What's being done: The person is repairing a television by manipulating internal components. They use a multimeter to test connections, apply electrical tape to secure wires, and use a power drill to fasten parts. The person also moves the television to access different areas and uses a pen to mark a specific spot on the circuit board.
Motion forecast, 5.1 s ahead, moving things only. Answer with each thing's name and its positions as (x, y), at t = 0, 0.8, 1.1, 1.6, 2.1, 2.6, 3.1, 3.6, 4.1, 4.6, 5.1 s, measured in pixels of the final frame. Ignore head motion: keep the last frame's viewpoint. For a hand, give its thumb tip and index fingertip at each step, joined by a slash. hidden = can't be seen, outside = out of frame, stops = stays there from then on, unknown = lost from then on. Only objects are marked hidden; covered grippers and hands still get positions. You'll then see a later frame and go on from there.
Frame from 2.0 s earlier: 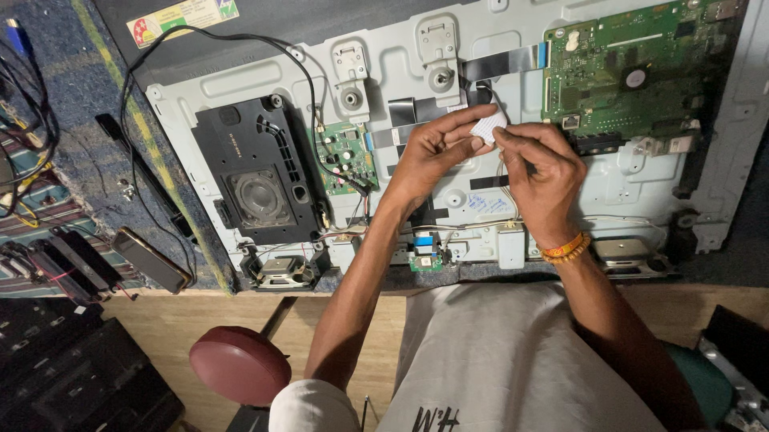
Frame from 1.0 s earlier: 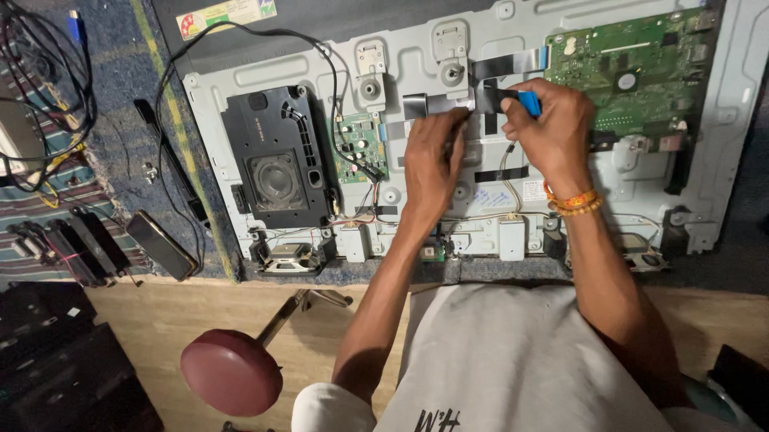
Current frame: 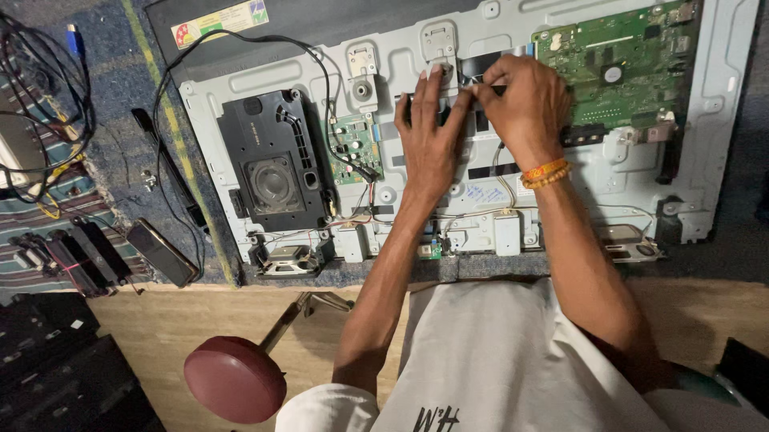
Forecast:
wide black ribbon cable with blue end: (476, 94) (477, 97) (478, 82) (478, 83) (477, 84) (471, 89) (481, 102) (492, 101) (490, 93) (491, 101) (491, 101)
left hand: (457, 118)/(465, 89) (458, 116)/(466, 81) (457, 109)/(465, 69) (458, 79)/(467, 41) (456, 111)/(465, 75) (461, 114)/(470, 91) (465, 118)/(469, 90) (465, 118)/(471, 89) (461, 115)/(472, 87) (445, 141)/(452, 112) (384, 248)/(376, 233)
right hand: (477, 89)/(490, 83) (481, 100)/(486, 94) (483, 93)/(481, 89) (463, 47)/(490, 53) (482, 65)/(484, 56) (484, 89)/(473, 67) (490, 95)/(481, 88) (504, 138)/(489, 139) (511, 154)/(501, 155) (531, 149)/(523, 132) (513, 199)/(501, 188)

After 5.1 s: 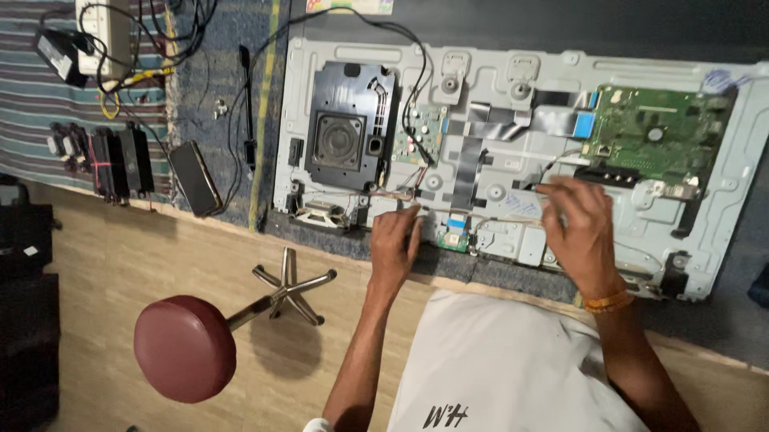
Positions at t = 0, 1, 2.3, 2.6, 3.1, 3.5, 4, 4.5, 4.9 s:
blue and black cordless drill: (761, 288) (761, 288) (761, 288) (761, 288) (761, 288) (761, 288) (761, 288) outside outside
left hand: (417, 221)/(416, 204) (412, 243)/(426, 222) (450, 254)/(437, 227) (448, 256)/(438, 228) (435, 251)/(430, 222) (458, 270)/(447, 253) (554, 324)/(546, 307) (612, 354)/(600, 333) (579, 291)/(589, 278)
right hand: (548, 205)/(541, 192) (485, 258)/(496, 228) (466, 257)/(480, 233) (464, 256)/(479, 230) (744, 323)/(766, 302) outside outside outside (708, 414)/outside

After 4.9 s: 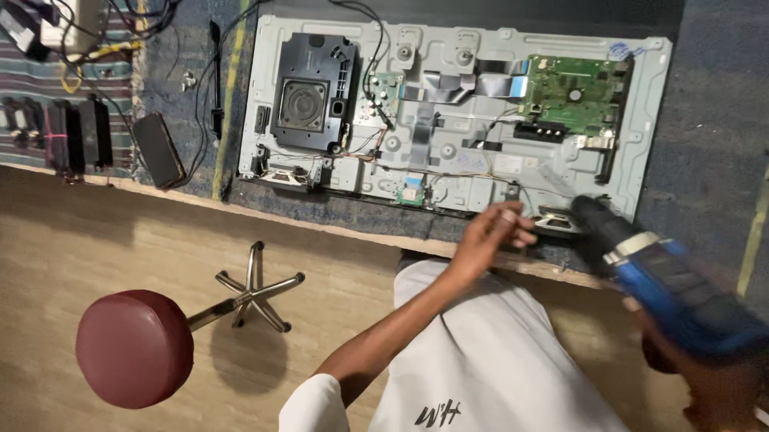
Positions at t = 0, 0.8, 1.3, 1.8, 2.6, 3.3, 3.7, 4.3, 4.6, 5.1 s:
blue and black cordless drill: (667, 286) (493, 259) (499, 244) (494, 208) (710, 291) (678, 245) (671, 236) stops
left hand: (514, 218)/(523, 211) (443, 208)/(453, 209) (444, 209)/(454, 211) (432, 220)/(446, 220) (493, 236)/(503, 251) (670, 224)/(676, 214) (745, 258)/outside (414, 203)/(408, 188) (400, 206)/(392, 173) (403, 205)/(398, 178)
right hand: (624, 316)/(668, 270) (498, 296)/(527, 246) (521, 276)/(513, 214) (509, 249)/(487, 197) (672, 307)/(698, 264) (697, 282)/(691, 233) (731, 236)/(734, 216) (505, 205)/(505, 191) (443, 209)/(439, 181) (445, 205)/(444, 185)

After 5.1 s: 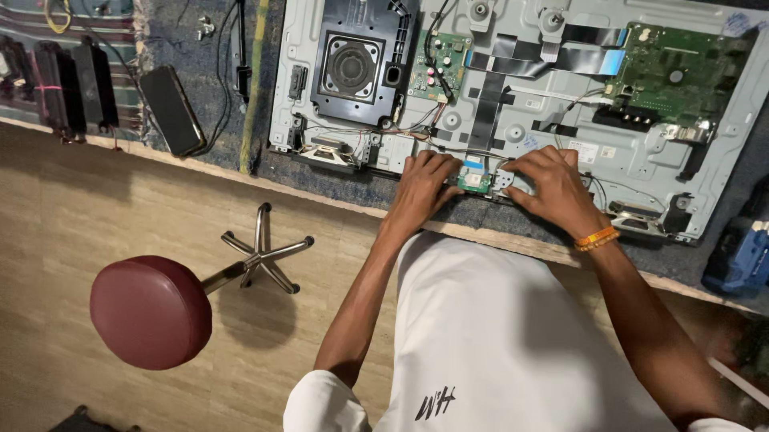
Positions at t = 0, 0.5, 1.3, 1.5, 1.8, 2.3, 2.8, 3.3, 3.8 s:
small green circuit board on metal bracket: (476, 181) (475, 179) (466, 158) (465, 150) (469, 146) (471, 155) (479, 136) (479, 136) (467, 154)
narrow ribbon cable with blue connector: (473, 166) (473, 166) (473, 166) (473, 166) (473, 166) (473, 166) (473, 166) (456, 164) (463, 168)
left hand: (463, 193)/(461, 163) (458, 190)/(460, 156) (446, 157)/(445, 139) (445, 141)/(440, 137) (452, 125)/(438, 131) (459, 165)/(457, 144) (461, 142)/(460, 127) (461, 142)/(460, 125) (462, 164)/(461, 148)
right hand: (506, 194)/(508, 172) (498, 197)/(502, 172) (485, 184)/(493, 166) (483, 167)/(492, 160) (484, 158)/(499, 143) (492, 162)/(504, 154) (473, 183)/(469, 182) (462, 179)/(470, 178) (530, 139)/(529, 137)

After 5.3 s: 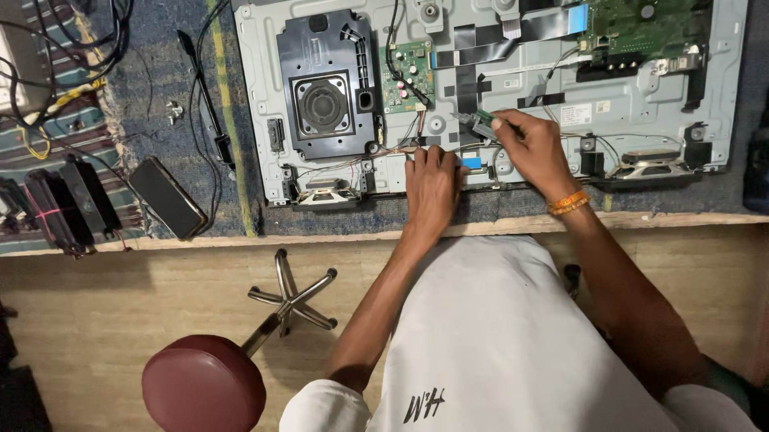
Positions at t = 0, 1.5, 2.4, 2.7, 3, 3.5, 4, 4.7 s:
small green circuit board on metal bracket: (485, 124) (485, 129) (510, 122) stops
left hand: (461, 168)/(453, 161) (461, 159)/(455, 162) (472, 180)/(456, 161) (472, 180)/(467, 168) (458, 167)/(463, 168) (461, 171)/(453, 159) (459, 168)/(464, 166) (459, 161)/(458, 167)
right hand: (496, 123)/(493, 115) (491, 130)/(488, 122) (489, 188)/(492, 147) (482, 190)/(489, 139) (491, 169)/(495, 145) (480, 183)/(494, 139) (486, 177)/(496, 149) (477, 158)/(497, 144)

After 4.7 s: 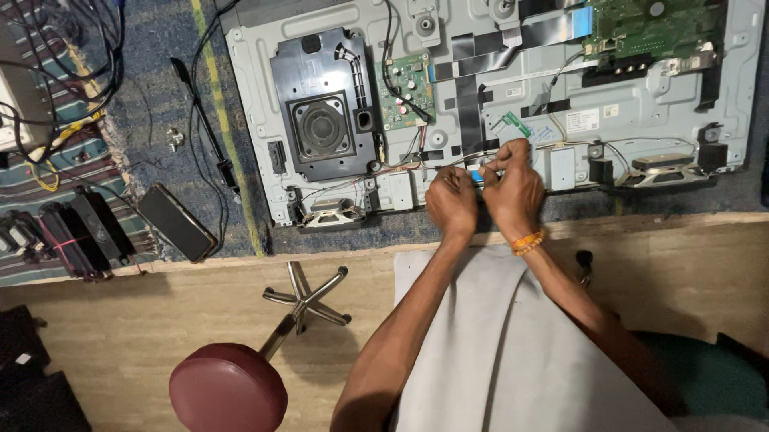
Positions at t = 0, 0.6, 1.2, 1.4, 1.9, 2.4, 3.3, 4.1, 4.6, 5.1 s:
narrow ribbon cable with blue connector: (476, 176) (475, 175) (475, 174) (477, 173) (477, 174) (476, 175) (488, 170) (495, 159) (495, 151) (501, 155)
left hand: (465, 171)/(464, 177) (464, 169)/(465, 174) (470, 188)/(456, 168) (477, 184)/(461, 167) (461, 176)/(475, 177) (457, 167)/(463, 179) (459, 206)/(471, 199) (489, 192)/(496, 181) stops
right hand: (483, 168)/(503, 154) (487, 167)/(498, 160) (492, 194)/(501, 147) (489, 202)/(501, 150) (498, 190)/(505, 154) (494, 169)/(496, 155) (511, 154)/(473, 165) (495, 152)/(503, 136) (499, 151)/(500, 145) (496, 150)/(501, 138)

